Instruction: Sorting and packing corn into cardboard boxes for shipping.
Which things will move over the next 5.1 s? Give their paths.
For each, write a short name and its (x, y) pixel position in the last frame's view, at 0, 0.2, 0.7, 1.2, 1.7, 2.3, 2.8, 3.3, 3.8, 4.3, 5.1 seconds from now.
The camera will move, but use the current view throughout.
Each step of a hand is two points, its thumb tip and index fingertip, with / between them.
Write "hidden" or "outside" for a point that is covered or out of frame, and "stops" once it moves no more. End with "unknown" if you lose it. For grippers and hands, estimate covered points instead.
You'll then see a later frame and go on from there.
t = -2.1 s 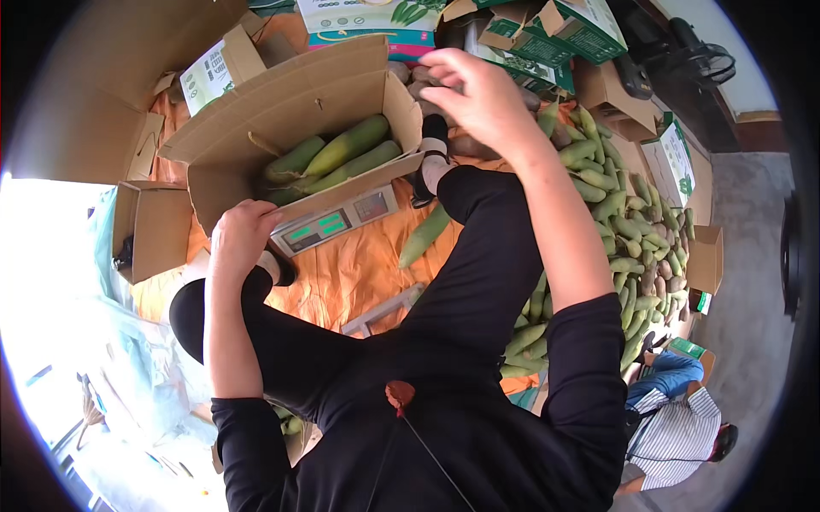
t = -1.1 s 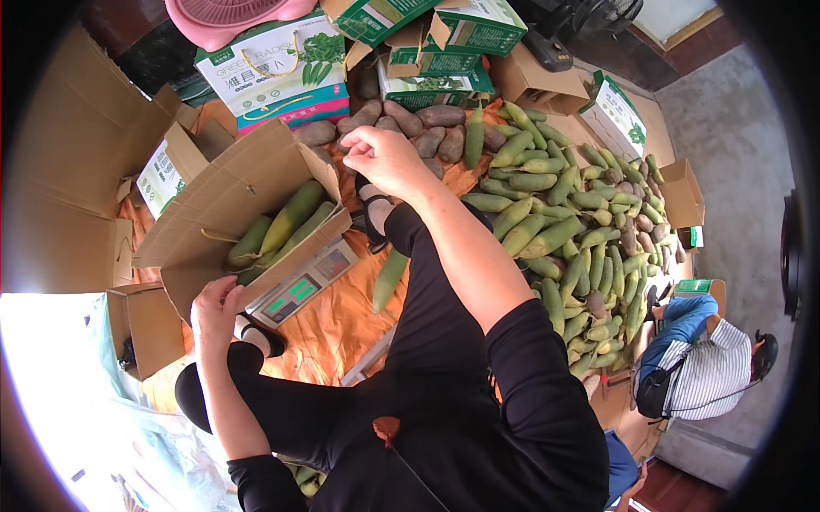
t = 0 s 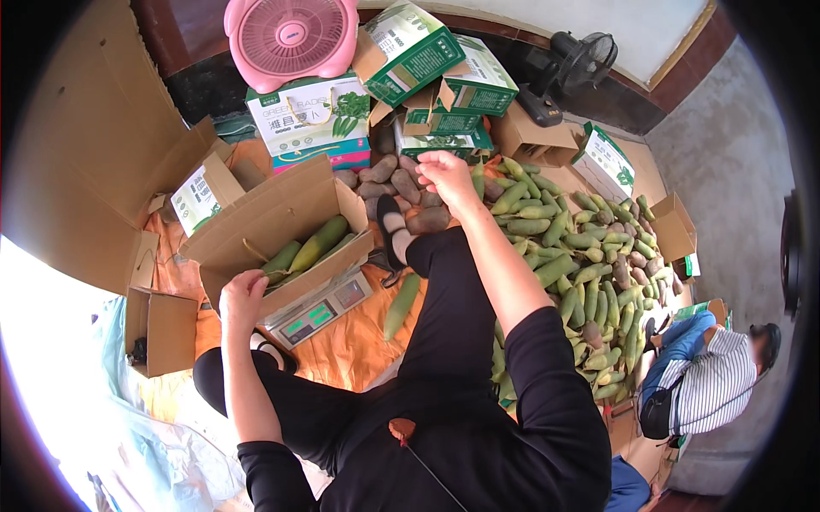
left hand: (263, 280)/(259, 273) (264, 284)/(260, 278) (260, 287)/(255, 280) (259, 289)/(255, 281) (249, 280)/(249, 286) (251, 282)/(247, 260) (257, 287)/(256, 272) (265, 293)/(266, 279) (277, 298)/(277, 285) (276, 300)/(276, 287) (269, 301)/(269, 288)
right hand: (420, 167)/(419, 160) (413, 172)/(410, 166) (337, 192)/(333, 183) (332, 202)/(333, 194) (312, 201)/(312, 195) (257, 228)/(259, 223) (246, 233)/(247, 229) (257, 227)/(258, 220) (290, 203)/(289, 196) (410, 202)/(409, 198) (416, 331)/(415, 331)

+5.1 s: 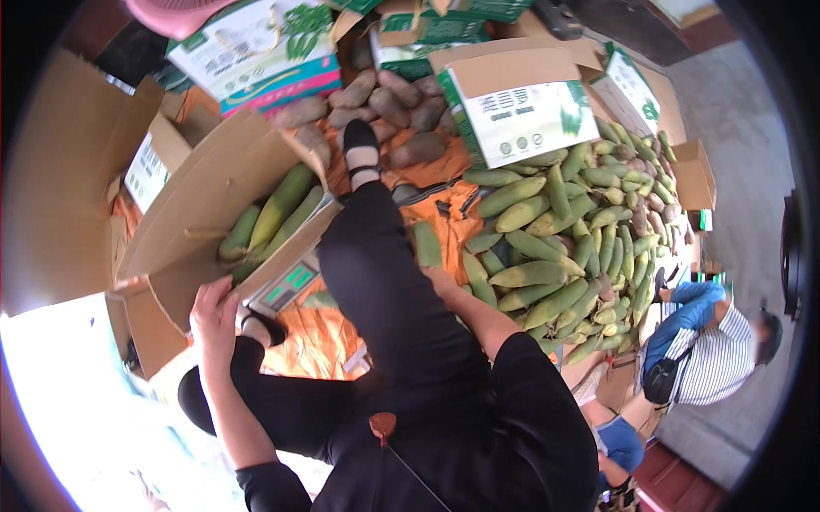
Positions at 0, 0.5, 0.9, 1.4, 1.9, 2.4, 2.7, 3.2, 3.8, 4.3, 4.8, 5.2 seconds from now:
slender green radish: (322, 300) (322, 300) (357, 302) (411, 303) (472, 304) hidden hidden hidden hidden hidden hidden hidden
left hand: (232, 298)/(228, 280) (229, 298)/(228, 277) (223, 298)/(220, 277) (214, 299)/(213, 278) (214, 286)/(210, 265) (206, 283)/(197, 267) (203, 275)/(195, 259) (174, 288)/(167, 271) (158, 284)/(145, 278) (179, 284)/(174, 279) stops
right hand: (417, 279)/(416, 276) (400, 273)/(398, 271) (408, 287)/(407, 283) (413, 301)/(410, 295) (461, 285)/(460, 277) (462, 163)/(469, 177) (331, 116)/(321, 90) (316, 151)/(320, 128) (318, 146)/(321, 125) (319, 153)/(322, 130) (339, 136)/(346, 123) (378, 153)/(383, 151)

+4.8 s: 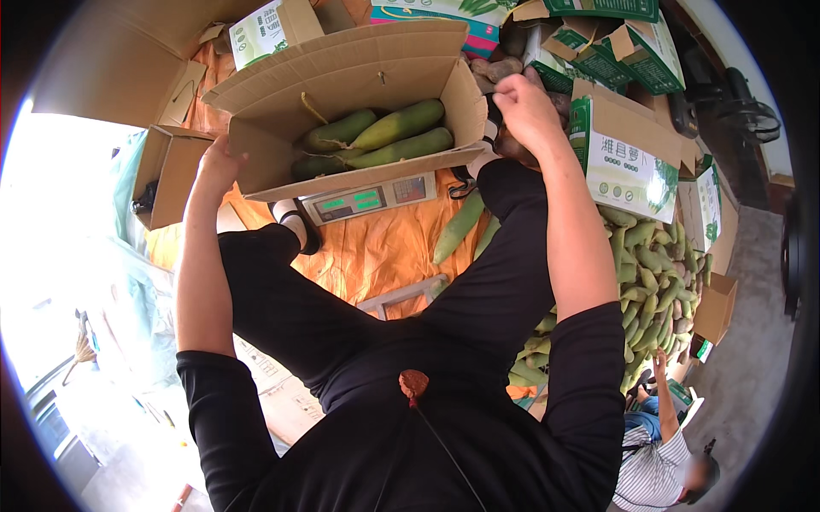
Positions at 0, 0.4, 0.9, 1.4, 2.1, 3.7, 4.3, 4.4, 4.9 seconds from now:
left hand: (245, 156)/(234, 141) (250, 154)/(240, 139) (246, 161)/(241, 148) (245, 167)/(244, 155) (244, 166)/(243, 154) (218, 154)/(206, 143) (231, 163)/(215, 148) (251, 154)/(235, 137) (241, 167)/(235, 143)
right hand: (492, 98)/(500, 90) (515, 131)/(517, 132) (421, 232)/(415, 217) (414, 230)/(407, 210) (410, 233)/(409, 225) (501, 250)/(515, 248) (494, 230)/(486, 236) (517, 236)/(500, 232) (556, 138)/(584, 91)

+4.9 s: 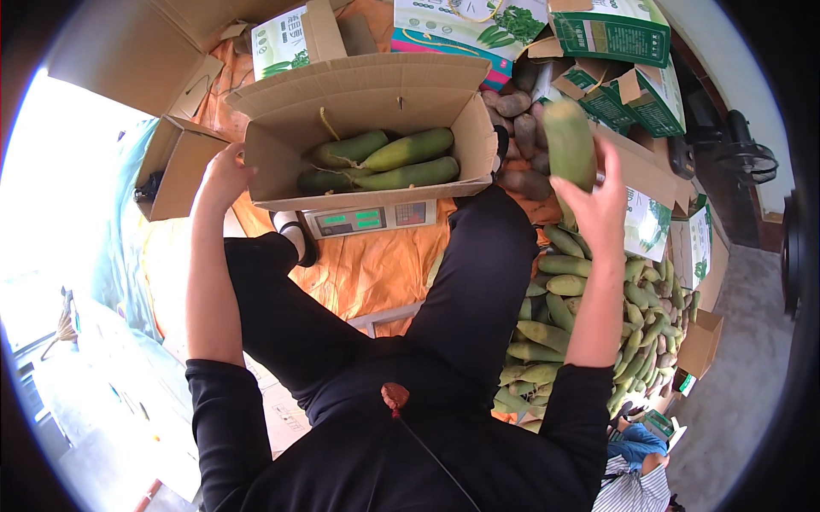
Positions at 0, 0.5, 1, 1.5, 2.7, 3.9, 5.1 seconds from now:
thick green radish: (570, 151) (312, 161) (329, 187) stops
short green radish with long root: (534, 289) (534, 289) (534, 289) (534, 289) (548, 204) (323, 164) (323, 164)
left hand: (252, 172)/(249, 147) (251, 172)/(252, 148) (245, 166)/(245, 154) (239, 163)/(238, 153) (252, 170)/(245, 158) (250, 162)/(244, 159) (256, 159)/(243, 173)
right hand: (560, 179)/(591, 136) (332, 162)/(322, 122) (546, 237)/(553, 232) (497, 286)/(507, 285) (545, 232)/(568, 217) (547, 113)/(553, 98) (481, 128)/(499, 136)

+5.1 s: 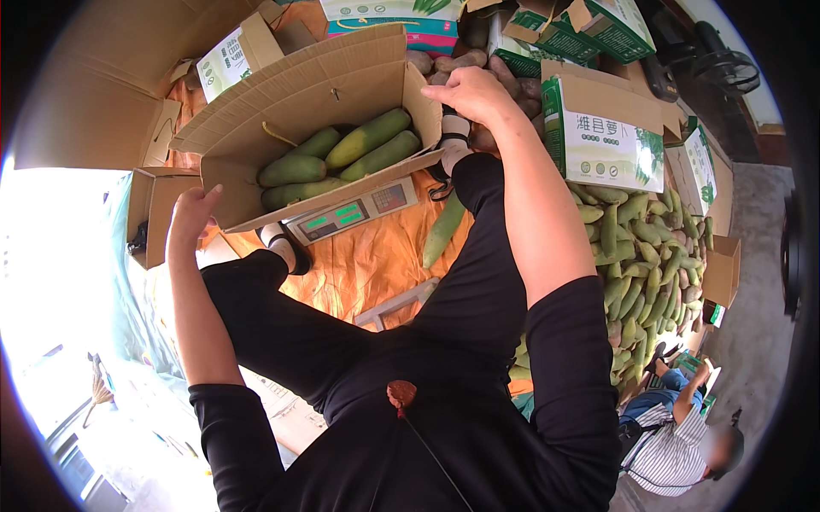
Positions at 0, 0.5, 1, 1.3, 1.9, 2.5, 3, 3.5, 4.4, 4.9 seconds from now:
open cardboard box of green radishes: (314, 131) (314, 131) (309, 132) (281, 136) (166, 279) (301, 427) stops
left hand: (219, 186)/(212, 203) (225, 189)/(218, 202) (229, 196)/(218, 208) (212, 205)/(205, 220) (173, 352)/(170, 347) (242, 445)/(240, 443) (186, 396)/(185, 389) (127, 303)/(124, 291) (276, 185)/(280, 175) (278, 188)/(281, 177)
right hand: (426, 93)/(450, 97) (417, 106)/(442, 101) (415, 101)/(431, 101) (395, 93)/(413, 94) (201, 200)/(215, 185) (306, 393)/(305, 385) (172, 282)/(171, 273) (546, 101)/(542, 102) (589, 111)/(587, 99) (587, 96)/(582, 84)

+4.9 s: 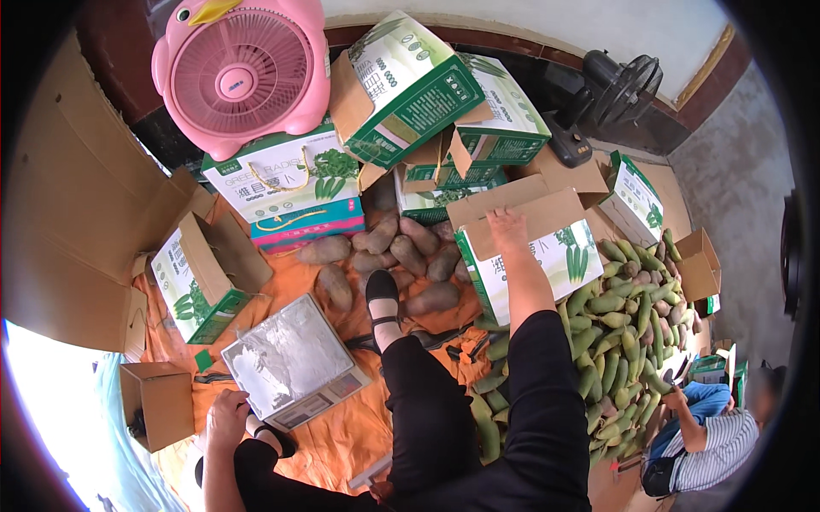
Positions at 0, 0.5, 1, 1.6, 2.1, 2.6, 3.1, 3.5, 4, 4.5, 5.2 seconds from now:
green and white carton with yellow handles: (528, 250) (541, 266) (515, 257) (235, 343) (237, 378) (255, 361) (252, 362) (261, 353) (257, 360) (254, 367) (244, 361)
large pale green radish: (525, 423) (525, 423) (525, 423) (525, 423) (525, 423) (525, 423) (525, 423) (525, 416) (525, 384) (278, 368) (302, 412)
left hand: (245, 408)/(245, 398) (250, 407)/(249, 397) (242, 409)/(241, 399) (161, 414)/(144, 401) (224, 418)/(215, 403) (259, 430)/(258, 408) (253, 424)/(255, 411) (259, 423)/(263, 408) (265, 423)/(267, 414) (264, 422)/(264, 413) (262, 421)/(261, 410)
right hand: (497, 224)/(490, 212) (535, 294)/(532, 294) (510, 318)/(505, 305) (241, 405)/(247, 406) (252, 413)/(248, 404) (495, 364)/(495, 356) (526, 411)/(527, 408) (547, 418)/(561, 396) (553, 384)/(571, 364) (313, 360)/(324, 317) (285, 384)/(286, 349)

